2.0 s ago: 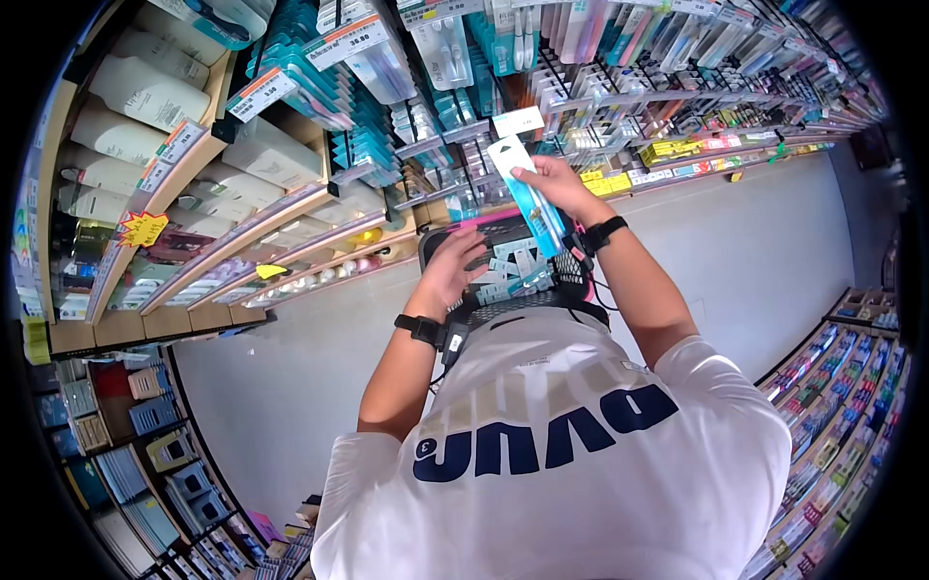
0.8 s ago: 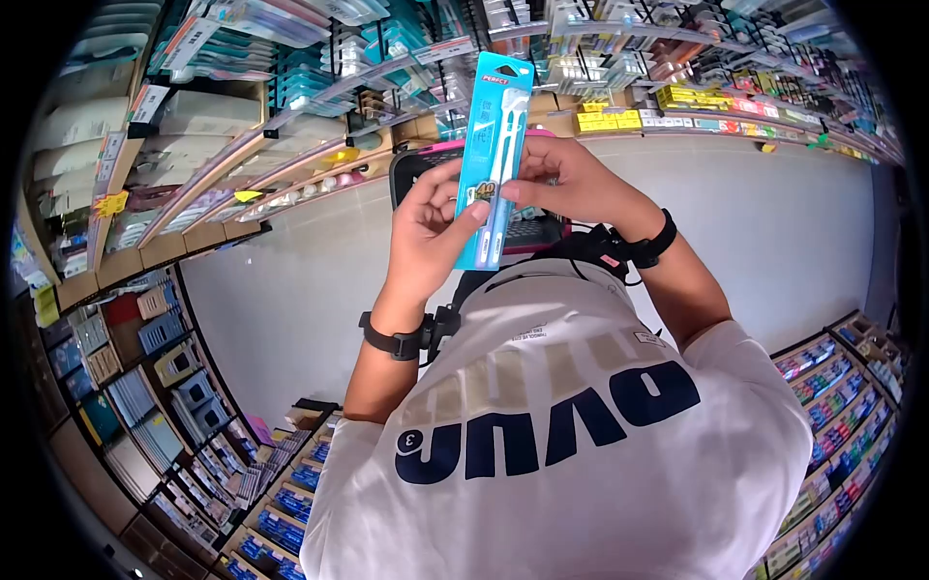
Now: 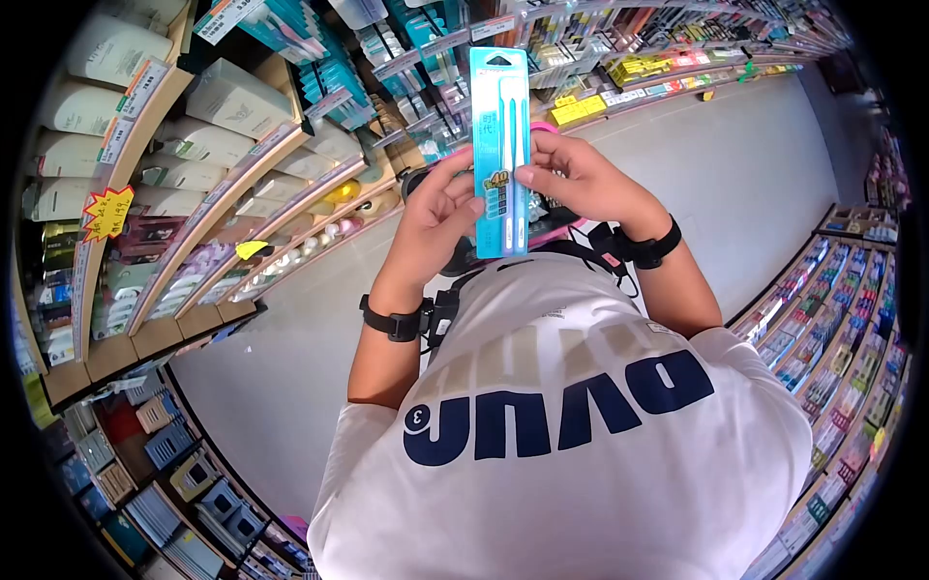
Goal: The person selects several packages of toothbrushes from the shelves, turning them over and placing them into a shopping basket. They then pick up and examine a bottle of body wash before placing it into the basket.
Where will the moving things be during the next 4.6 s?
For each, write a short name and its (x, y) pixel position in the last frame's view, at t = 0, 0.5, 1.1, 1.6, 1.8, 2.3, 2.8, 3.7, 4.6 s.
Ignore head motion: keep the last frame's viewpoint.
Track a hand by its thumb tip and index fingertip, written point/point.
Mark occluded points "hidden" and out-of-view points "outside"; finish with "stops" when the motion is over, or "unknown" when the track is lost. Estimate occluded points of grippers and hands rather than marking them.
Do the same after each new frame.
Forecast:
teal twin toothbrush pack (blue handles): (501, 152) (450, 207) (533, 179) (549, 154) (544, 157) (479, 154) (499, 149) hidden hidden
left hand: (483, 200)/(480, 151) (437, 239)/(437, 210) (523, 204)/(519, 208) (549, 167)/(549, 166) (545, 174)/(545, 173) (481, 171)/(480, 166) (499, 164)/(499, 160) (513, 124)/(511, 123) (484, 49)/(451, 36)
right hand: (519, 172)/(509, 167) (469, 231)/(471, 224) (560, 186)/(554, 166) (566, 145)/(549, 135) (557, 136)/(546, 136) (556, 143)/(537, 119) (563, 138)/(546, 124) (529, 100)/(521, 87) (461, 19)/(466, 19)

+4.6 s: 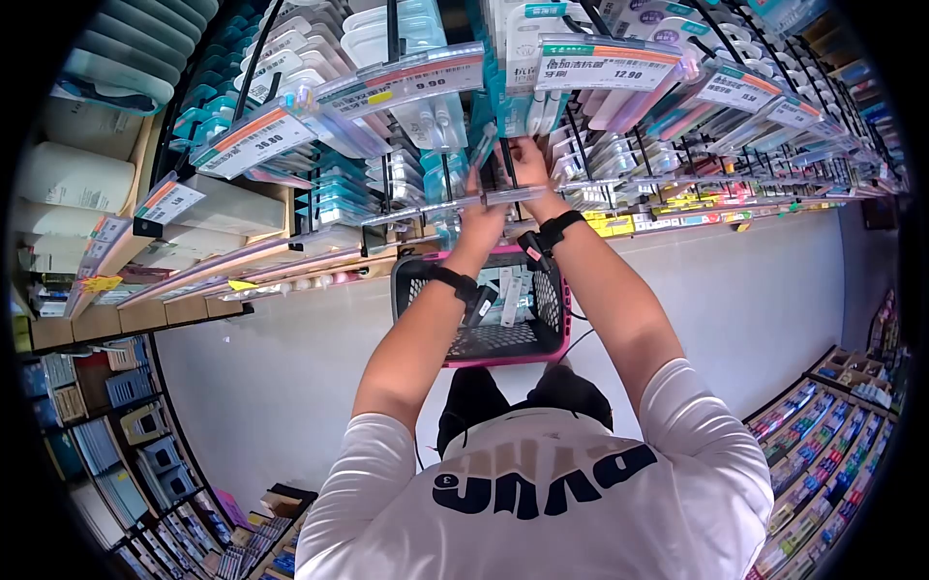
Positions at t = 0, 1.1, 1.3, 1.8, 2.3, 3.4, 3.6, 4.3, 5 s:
teal twin toothbrush pack (pink handles): (489, 162) (559, 299) (567, 318) (511, 384) (436, 462) (633, 427) (669, 405) (659, 390) (652, 397)
left hand: (507, 197)/(477, 166) (557, 346)/(551, 332) (562, 359)/(558, 345) (501, 430)/(498, 404) (433, 491)/(449, 477) (620, 468)/(633, 410) (666, 451)/(650, 381) (644, 456)/(629, 394) (639, 432)/(634, 379)
right hand: (494, 148)/(501, 144) (570, 305)/(563, 287) (580, 324)/(572, 318) (525, 403)/(514, 390) (445, 474)/(453, 468) (658, 450)/(671, 429) (668, 459)/(666, 447) (633, 461)/(630, 452) (642, 437)/(638, 437)

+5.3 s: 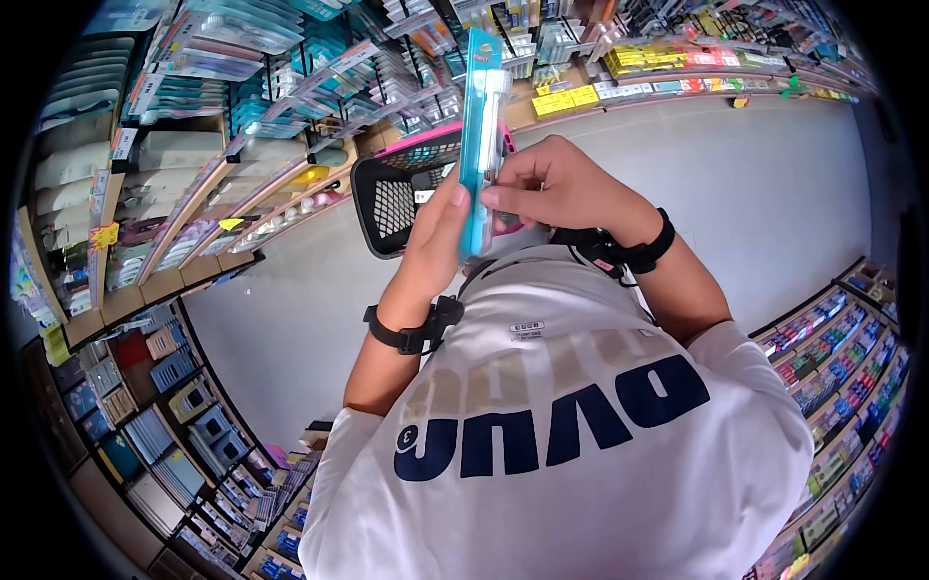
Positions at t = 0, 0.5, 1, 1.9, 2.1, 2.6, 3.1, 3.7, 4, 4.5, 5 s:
teal twin toothbrush pack (pink handles): (482, 145) (481, 139) (453, 151) (551, 141) (528, 150) (469, 198) (456, 164) (465, 183) (459, 190) stops
left hand: (463, 185)/(483, 154) (487, 217)/(476, 165) (386, 254)/(401, 213) (553, 219)/(568, 188) (547, 211)/(552, 176) (448, 252)/(441, 224) (364, 262)/(367, 237) (341, 266)/(346, 249) (364, 232)/(350, 207) (285, 196)/(296, 185) (323, 175)/(326, 166)
right hand: (489, 201)/(510, 217) (480, 192)/(498, 201) (401, 243)/(421, 249) (584, 167)/(583, 156) (560, 153)/(557, 145) (434, 199)/(455, 182) (350, 225)/(365, 210) (332, 235)/(350, 235) (384, 209)/(412, 195) (386, 195)/(363, 164) (385, 130)/(380, 125)

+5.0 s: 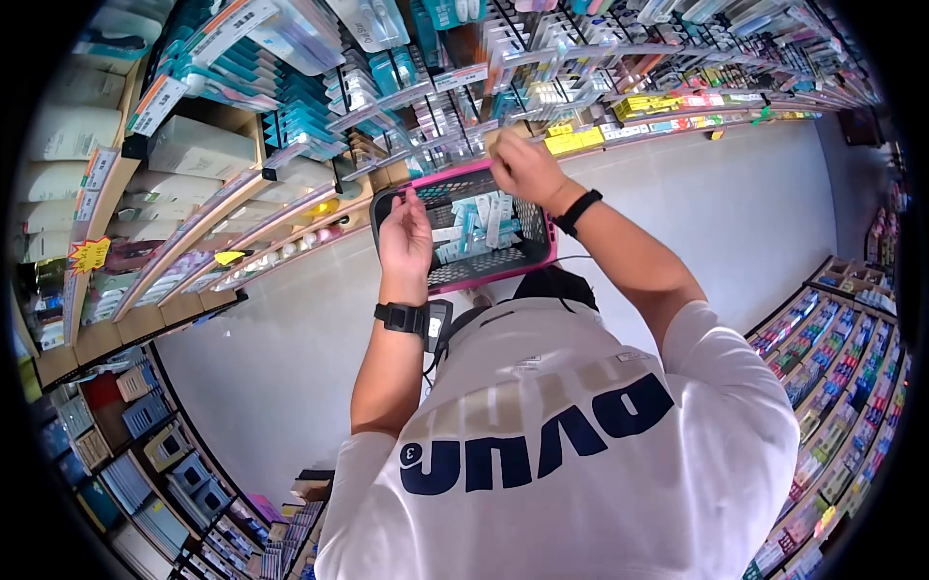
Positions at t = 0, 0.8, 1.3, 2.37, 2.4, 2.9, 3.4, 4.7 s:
teal twin toothbrush pack (pink handles): hidden hidden (436, 68) (550, 142) (552, 142) (529, 170) (489, 296) (625, 404)
left hand: (405, 204)/(398, 195) (441, 207)/(446, 196) (401, 255)/(406, 247) (553, 192)/(549, 185) (556, 193)/(550, 186) (550, 227)/(539, 212) (482, 346)/(480, 329) (596, 425)/(592, 409)
right hand: (499, 163)/(499, 157) (427, 44)/(444, 30) (426, 61)/(427, 54) (576, 105)/(565, 92) (581, 101)/(570, 90) (550, 112)/(538, 101) (543, 253)/(563, 247) (689, 392)/(684, 382)

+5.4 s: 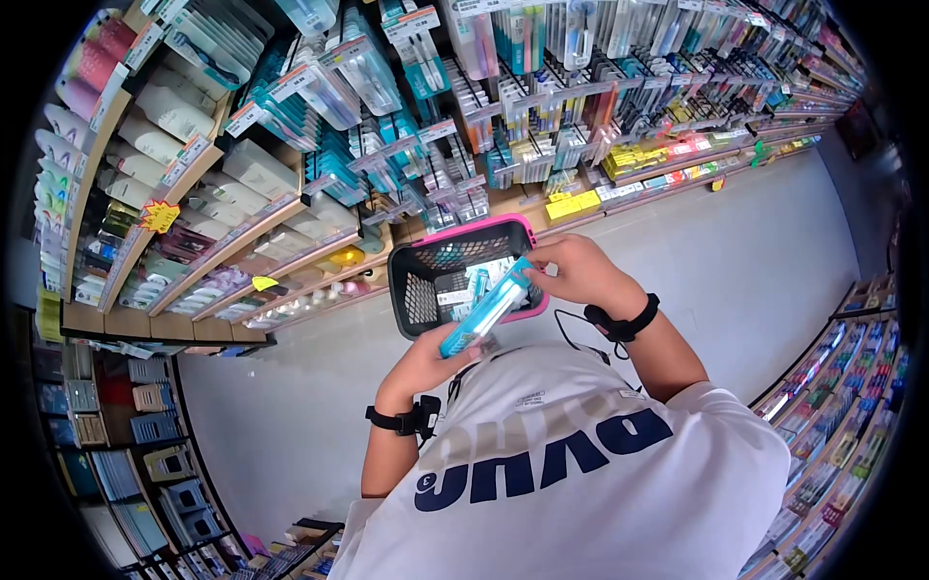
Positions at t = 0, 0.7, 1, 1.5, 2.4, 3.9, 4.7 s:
teal twin toothbrush pack (pink handles): (488, 307) (445, 256) (449, 240) (523, 242) (428, 224) (546, 245) (456, 259)
left hand: (482, 353)/(482, 338) (429, 295)/(433, 280) (439, 279)/(440, 265) (515, 282)/(513, 266) (422, 269)/(404, 228) (515, 281)/(520, 232) (445, 303)/(452, 281)
right hand: (534, 276)/(534, 269) (486, 228)/(497, 226) (486, 206)/(491, 197) (562, 205)/(564, 201) (461, 197)/(458, 171) (598, 224)/(594, 225) (503, 237)/(480, 193)

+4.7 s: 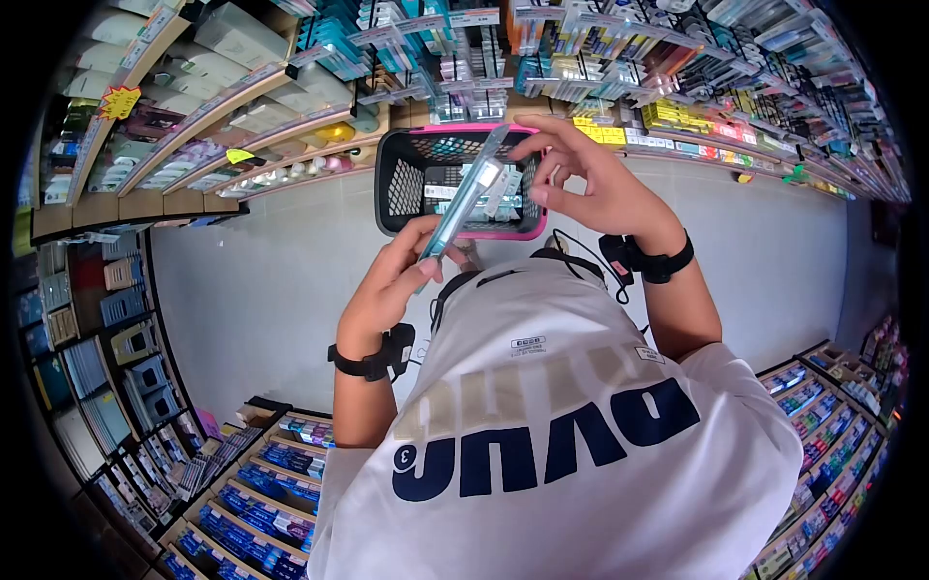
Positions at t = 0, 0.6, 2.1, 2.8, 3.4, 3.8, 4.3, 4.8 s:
teal twin toothbrush pack (pink handles): (464, 200) (403, 152) (439, 148) (372, 136) (426, 152) (477, 154) (467, 133) (416, 137)
left hand: (438, 262)/(452, 223) (361, 157)/(421, 179) (406, 162)/(455, 176) (370, 162)/(390, 144) (424, 191)/(446, 168) (482, 190)/(498, 173) (472, 172)/(491, 148) (410, 172)/(443, 147)
right hand: (537, 190)/(523, 121) (446, 112)/(449, 101) (463, 131)/(463, 124) (384, 137)/(404, 142) (441, 157)/(458, 161) (495, 155)/(506, 158) (516, 82)/(509, 90) (437, 113)/(446, 140)

